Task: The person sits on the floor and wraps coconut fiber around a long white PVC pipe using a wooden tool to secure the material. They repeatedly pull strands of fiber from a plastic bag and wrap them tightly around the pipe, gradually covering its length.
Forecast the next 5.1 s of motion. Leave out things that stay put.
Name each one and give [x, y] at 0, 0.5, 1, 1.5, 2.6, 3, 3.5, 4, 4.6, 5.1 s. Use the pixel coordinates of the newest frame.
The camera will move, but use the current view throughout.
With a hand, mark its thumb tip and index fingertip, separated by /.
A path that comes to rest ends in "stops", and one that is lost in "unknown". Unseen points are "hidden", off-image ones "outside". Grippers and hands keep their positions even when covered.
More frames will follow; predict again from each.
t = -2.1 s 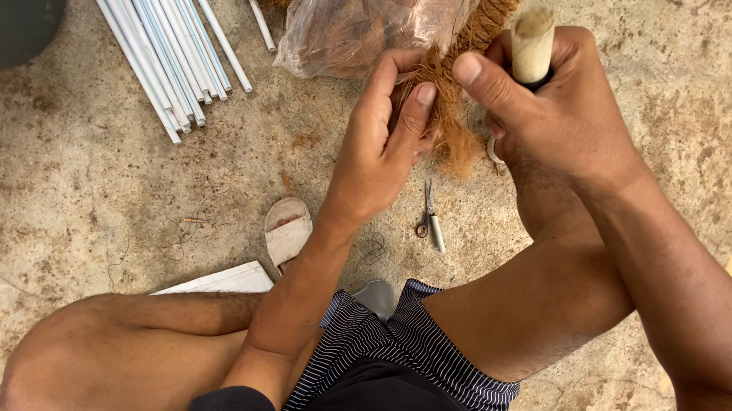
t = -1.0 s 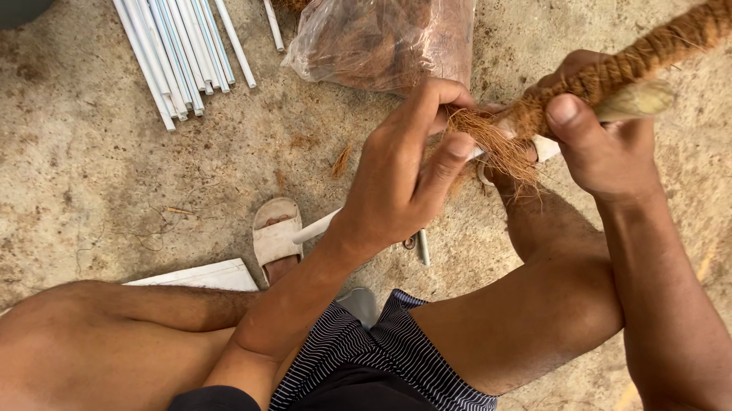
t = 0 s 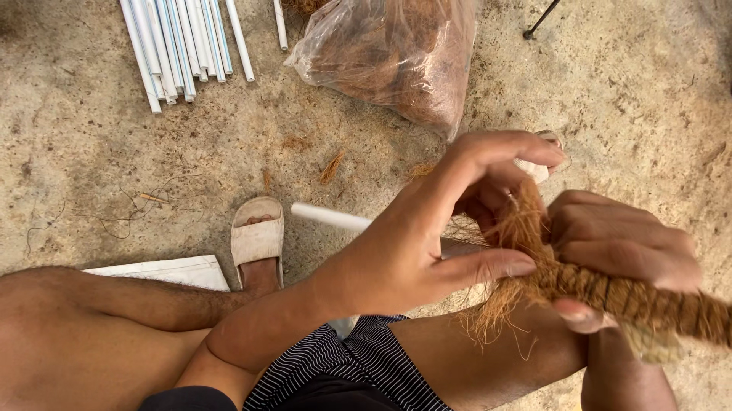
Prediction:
white PVC pipe wrapped in coconut fiber: [572, 282] [570, 312] [518, 300] [476, 294] [470, 291] [471, 292] [493, 290] [505, 275] [549, 256] [552, 226]
cream tube spool of black thread: [652, 342] [655, 389] [545, 385] [477, 360] hidden hidden [487, 334] [503, 321] [566, 306] [574, 273]
tuft of loose coconut fiber: [517, 251] [536, 284] [511, 254] [473, 219] [483, 230] [477, 222] [503, 211] [462, 165] [474, 161] [487, 187]
left hand: [541, 267]/[529, 160] [525, 322]/[541, 284] [495, 299]/[521, 267] [446, 219]/[440, 211] [463, 244]/[509, 213] [474, 229]/[503, 181] [497, 229]/[500, 211] [454, 171]/[467, 175] [455, 156]/[464, 132] [484, 210]/[491, 179]
right hand: [555, 292]/[559, 263] [570, 348]/[581, 287] [488, 323]/[534, 296] [470, 286]/[499, 292] [496, 261]/[496, 274] [498, 263]/[502, 274] [504, 248]/[517, 260] [475, 254]/[524, 250] [522, 235]/[540, 230] [516, 218]/[536, 201]

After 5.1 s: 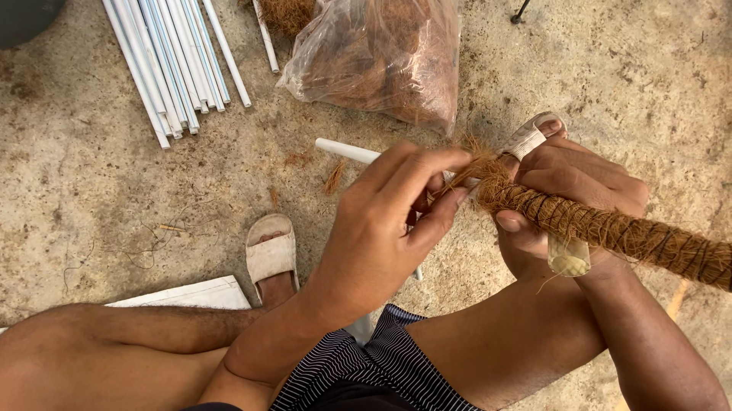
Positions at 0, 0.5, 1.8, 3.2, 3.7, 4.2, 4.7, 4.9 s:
white PVC pipe wrapped in coconut fiber: [538, 208] [530, 204] [525, 209] [535, 158] [526, 123] [518, 123] stops
cream tube spool of black thread: [568, 253] [556, 248] [558, 255] [585, 185] [558, 137] [541, 136] [544, 132] [537, 137]
tuft of loose coconut fiber: [463, 176] [355, 156] [464, 207] [491, 175] [481, 159] [474, 158] stops
left hand: [465, 199]/[464, 168] [376, 147]/[371, 146] [479, 216]/[477, 173] [488, 188]/[479, 162] [476, 173]/[463, 151] [467, 166]/[457, 150] [464, 171]/[449, 169] [466, 169]/[453, 156]
right hand: [502, 204]/[524, 183] [497, 197]/[522, 187] [494, 209]/[519, 191] [520, 162]/[525, 164] [502, 128]/[526, 178] [491, 128]/[503, 172] [504, 124]/[510, 165] [491, 133]/[499, 164]

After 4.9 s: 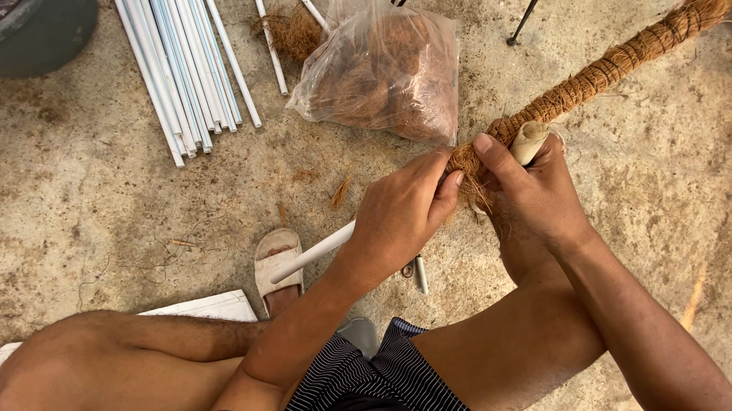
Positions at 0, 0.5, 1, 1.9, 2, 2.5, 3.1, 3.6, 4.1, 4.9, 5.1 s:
white PVC pipe wrapped in coconut fiber: [509, 128] [498, 124] [498, 127] [483, 124] [468, 121] [433, 108] [466, 124] [448, 120] [456, 121] [449, 124] [444, 126]
cream tube spool of black thread: [527, 144] [519, 139] [521, 138] [515, 130] [510, 131] [500, 143] [515, 162] [488, 153] [487, 156] [500, 145] [503, 135]
tuft of loose coconut fiber: [465, 167] [460, 161] [461, 162] [453, 157] [449, 158] [418, 154] [449, 167] [427, 161] [434, 152] [438, 213] [439, 229]
left hand: [461, 176]/[449, 165] [452, 175]/[441, 150] [458, 173]/[445, 156] [444, 166]/[442, 167] [437, 162]/[446, 160] [401, 144]/[421, 150] [433, 156]/[444, 131] [408, 143]/[423, 176] [443, 161]/[451, 154] [428, 152]/[432, 154] [429, 151]/[437, 155]
right hand: [483, 142]/[493, 170] [483, 145]/[503, 162] [472, 143]/[491, 175] [483, 156]/[481, 169] [481, 156]/[473, 164] [470, 151]/[468, 170] [466, 162]/[488, 187] [448, 156]/[471, 175] [452, 159]/[469, 177] [461, 153]/[477, 180] [466, 142]/[483, 169]

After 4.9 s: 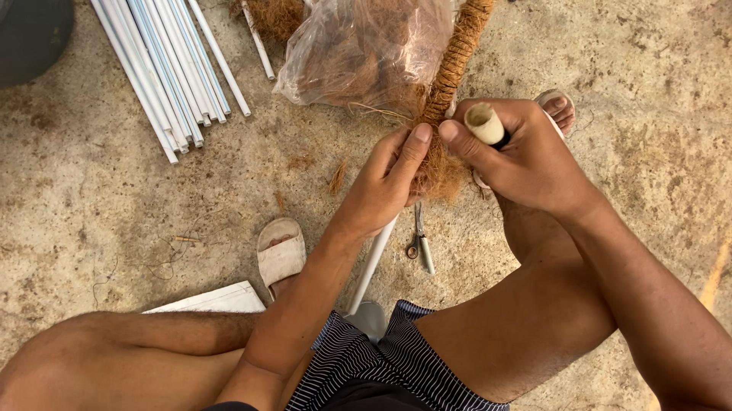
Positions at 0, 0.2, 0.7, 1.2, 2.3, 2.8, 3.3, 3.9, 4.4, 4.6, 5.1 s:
white PVC pipe wrapped in coconut fiber: [437, 105] [431, 108] [436, 172] [403, 181] [381, 172] [377, 176] [380, 179] [382, 179] [388, 175] stops
cream tube spool of black thread: [486, 126] [489, 114] [472, 171] [430, 172] [405, 172] [402, 176] [401, 170] [403, 173] [401, 164] stops
tuft of loose coconut fiber: [424, 202] [425, 219] [429, 261] [413, 245] [383, 240] [385, 251] [388, 242] [395, 247] [393, 240] [395, 229] [394, 228]
left hand: [413, 137]/[423, 138] [415, 137]/[428, 139] [411, 231]/[437, 253] [405, 226]/[427, 225] [373, 210]/[399, 227] [378, 223]/[409, 230] [375, 218]/[402, 209] [387, 230]/[398, 225] [378, 230]/[375, 236] [400, 233]/[380, 239] [396, 226]/[381, 228]
right hand: [444, 138]/[464, 165] [449, 125]/[470, 153] [424, 207]/[453, 226] [396, 200]/[414, 213] [377, 202]/[386, 206] [376, 203]/[384, 211] [379, 194]/[388, 204] [373, 201]/[400, 214] [373, 189]/[401, 205] [376, 187]/[400, 202] [376, 185]/[396, 200]

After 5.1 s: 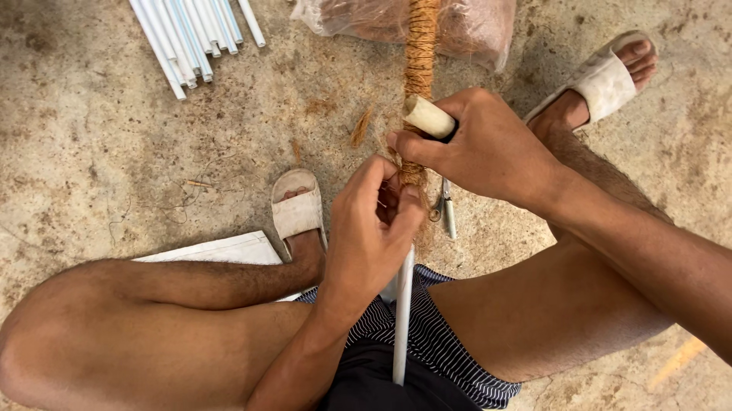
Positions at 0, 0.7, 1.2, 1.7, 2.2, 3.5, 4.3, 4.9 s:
left hand: [416, 189]/[400, 190] [416, 184]/[411, 167] [398, 191]/[401, 181] [423, 190]/[408, 181] [390, 189]/[421, 219] [423, 207]/[421, 190] [405, 187]/[416, 173] [370, 170]/[397, 162]
right hand: [397, 141]/[419, 159] [391, 148]/[404, 160] [395, 149]/[413, 161] [397, 147]/[413, 158] [396, 140]/[437, 162] [402, 140]/[423, 158] stops

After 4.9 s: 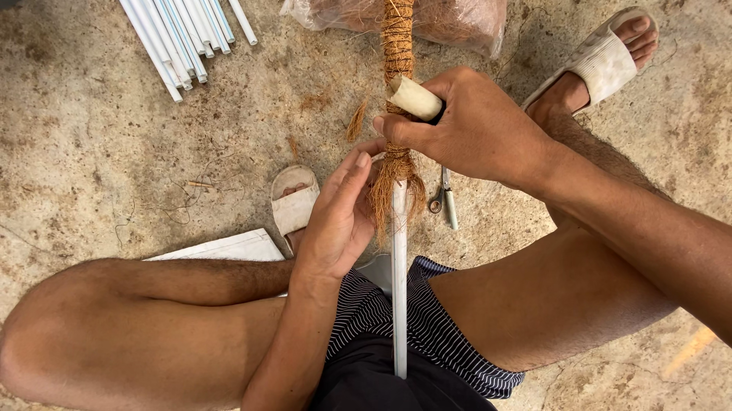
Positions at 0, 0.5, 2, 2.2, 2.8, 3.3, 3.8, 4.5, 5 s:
white PVC pipe wrapped in coconut fiber: [397, 116] [396, 115] [409, 117] [416, 110] [426, 112] [439, 112] [383, 93] [341, 127] [417, 91]
cream tube spool of black thread: [416, 100] [414, 102] [434, 92] [445, 90] [461, 99] [487, 91] [428, 87] [449, 83] [467, 91]
tuft of loose coconut fiber: [395, 188] [391, 187] [412, 187] [407, 192] [418, 196] [422, 202] [376, 144] [346, 172] [387, 145]
left hand: [361, 160]/[389, 151] [413, 204]/[387, 134] [406, 182]/[444, 176] [353, 161]/[449, 177] [389, 173]/[430, 165] [412, 211]/[445, 179] [387, 144]/[387, 121] [335, 179]/[379, 159] [399, 159]/[385, 112]
right hand: [390, 127]/[411, 146] [390, 131]/[402, 142] [396, 125]/[429, 148] [401, 126]/[447, 153] [417, 138]/[456, 156] [439, 131]/[487, 144] [390, 109]/[427, 133] [401, 111]/[431, 150] [422, 115]/[457, 140]

